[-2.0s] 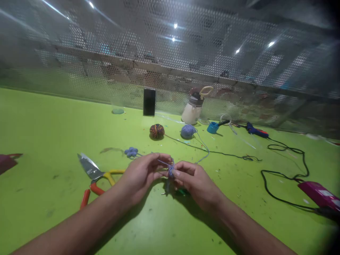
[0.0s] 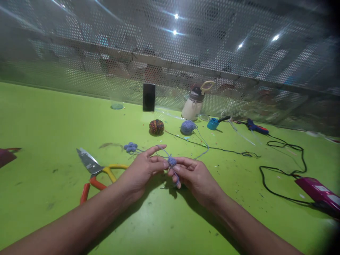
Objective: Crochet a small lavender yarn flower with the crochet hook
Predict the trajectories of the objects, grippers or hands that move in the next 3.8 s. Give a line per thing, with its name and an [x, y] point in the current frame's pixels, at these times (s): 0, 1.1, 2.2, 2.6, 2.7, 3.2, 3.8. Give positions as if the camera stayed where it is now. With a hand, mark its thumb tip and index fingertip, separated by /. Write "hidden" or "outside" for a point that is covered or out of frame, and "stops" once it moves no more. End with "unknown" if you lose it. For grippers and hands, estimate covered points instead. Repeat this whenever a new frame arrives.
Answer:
small lavender crochet piece: [172, 162] [176, 161] [170, 161] [169, 164] [170, 167] [175, 178] [172, 172]
left hand: [173, 164]/[167, 146] [166, 159]/[165, 146] [173, 156]/[170, 159] [172, 157]/[171, 160] [174, 159]/[173, 163] [180, 172]/[179, 175] [179, 164]/[176, 170]
right hand: [172, 167]/[169, 164] [178, 161]/[178, 163] [173, 162]/[172, 164] [178, 158]/[173, 172] [179, 157]/[171, 168] [186, 157]/[188, 158] [186, 151]/[183, 143]

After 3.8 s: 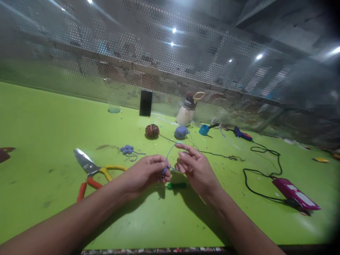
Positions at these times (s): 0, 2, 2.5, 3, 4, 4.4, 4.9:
small lavender crochet piece: [165, 171] hidden hidden hidden [156, 164] [156, 165] [154, 165]
lavender yarn ball: [181, 132] [217, 134] [179, 145] stops
left hand: [172, 164]/[169, 169] [154, 150]/[154, 148] [167, 159]/[161, 163] [160, 156]/[153, 161] [162, 154]/[163, 157] [162, 157]/[164, 158] [159, 157]/[162, 160]
right hand: [178, 152]/[176, 145] [216, 129]/[218, 125] [175, 147]/[172, 137] [186, 160]/[184, 166] [162, 182]/[153, 158] [178, 167]/[179, 172] [193, 157]/[192, 162]

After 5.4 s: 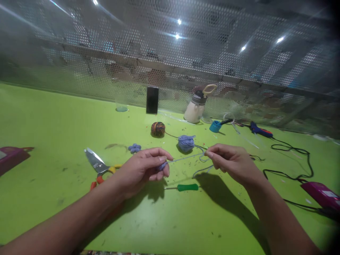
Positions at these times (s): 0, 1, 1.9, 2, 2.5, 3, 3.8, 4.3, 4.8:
small lavender crochet piece: [163, 166] hidden [170, 164] [171, 163] [173, 169] [177, 176] [182, 187] [175, 175] [176, 171]
left hand: [168, 159]/[171, 161] [173, 165]/[175, 161] [178, 167]/[175, 161] [178, 168]/[175, 161] [177, 174]/[174, 171] [176, 177]/[177, 176] [173, 191]/[183, 190] [173, 183]/[176, 178] [177, 169]/[176, 177]
right hand: [207, 154]/[207, 160] [177, 173]/[178, 181] [172, 165]/[168, 165] [173, 164]/[168, 164] [175, 168]/[168, 171] [180, 177]/[182, 175] [180, 175]/[184, 179] [182, 170]/[182, 175] [180, 171]/[178, 175]

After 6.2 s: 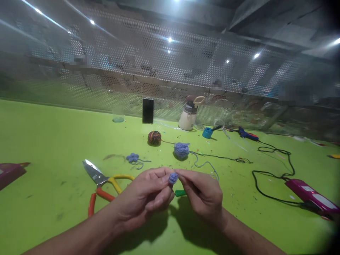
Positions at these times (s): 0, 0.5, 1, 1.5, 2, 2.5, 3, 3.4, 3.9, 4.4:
small lavender crochet piece: [173, 178] [175, 176] [172, 170] [173, 171] [174, 176] [172, 171] [174, 175] [174, 177] [175, 177] [177, 180]
left hand: [174, 177]/[179, 183] [174, 175]/[179, 181] [172, 170]/[176, 172] [173, 169]/[173, 176] [175, 177]/[172, 179] [172, 171]/[171, 176] [176, 174]/[172, 180] [173, 176]/[171, 180] [173, 174]/[173, 178] [177, 178]/[173, 183]
right hand: [181, 181]/[173, 175] [181, 178]/[173, 178] [182, 173]/[178, 175] [172, 176]/[174, 181] [173, 178]/[175, 183] [177, 173]/[176, 172] [174, 176]/[176, 178] [175, 178]/[176, 180] [178, 177]/[177, 181] [178, 181]/[179, 182]

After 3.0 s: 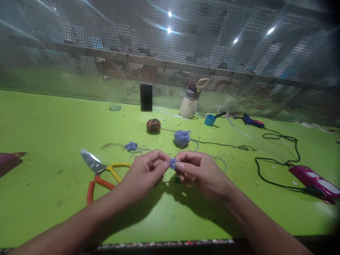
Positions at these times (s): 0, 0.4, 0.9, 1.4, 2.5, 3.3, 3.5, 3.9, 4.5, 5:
small lavender crochet piece: [173, 164] [173, 166] [174, 165] [176, 169] [177, 168] [175, 167] [174, 164] [172, 162] [175, 160] [170, 155]
left hand: [175, 162]/[171, 168] [172, 164]/[170, 168] [172, 163]/[172, 167] [176, 166]/[172, 172] [171, 168]/[173, 172] [173, 163]/[172, 171] [172, 162]/[170, 171] [171, 162]/[172, 168] [172, 165]/[177, 161] [169, 159]/[173, 161]
right hand: [173, 165]/[176, 167] [174, 166]/[175, 168] [177, 165]/[176, 169] [177, 170]/[178, 171] [178, 169]/[176, 169] [181, 170]/[177, 168] [180, 170]/[173, 166] [178, 166]/[177, 168] [176, 163]/[171, 167] [170, 166]/[168, 167]

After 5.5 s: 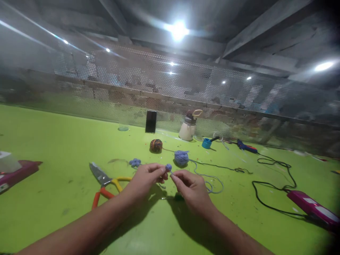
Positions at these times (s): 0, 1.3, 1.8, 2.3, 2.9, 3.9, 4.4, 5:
scissors with red and yellow handles: [105, 181] [105, 181] [105, 181] [109, 180] [114, 185] [169, 181] [169, 180] [189, 173]
left hand: [169, 168]/[169, 176] [171, 170]/[174, 173] [171, 178]/[171, 180] [148, 141]/[147, 138] [144, 140]/[144, 137] [142, 143]/[139, 146] [140, 142]/[137, 146] [140, 145]/[137, 148]
right hand: [170, 176]/[169, 182] [170, 175]/[173, 181] [168, 179]/[165, 178] [131, 196]/[131, 196] [119, 207]/[121, 203] [176, 168]/[159, 187] [175, 169]/[161, 190] [191, 180]/[190, 174]

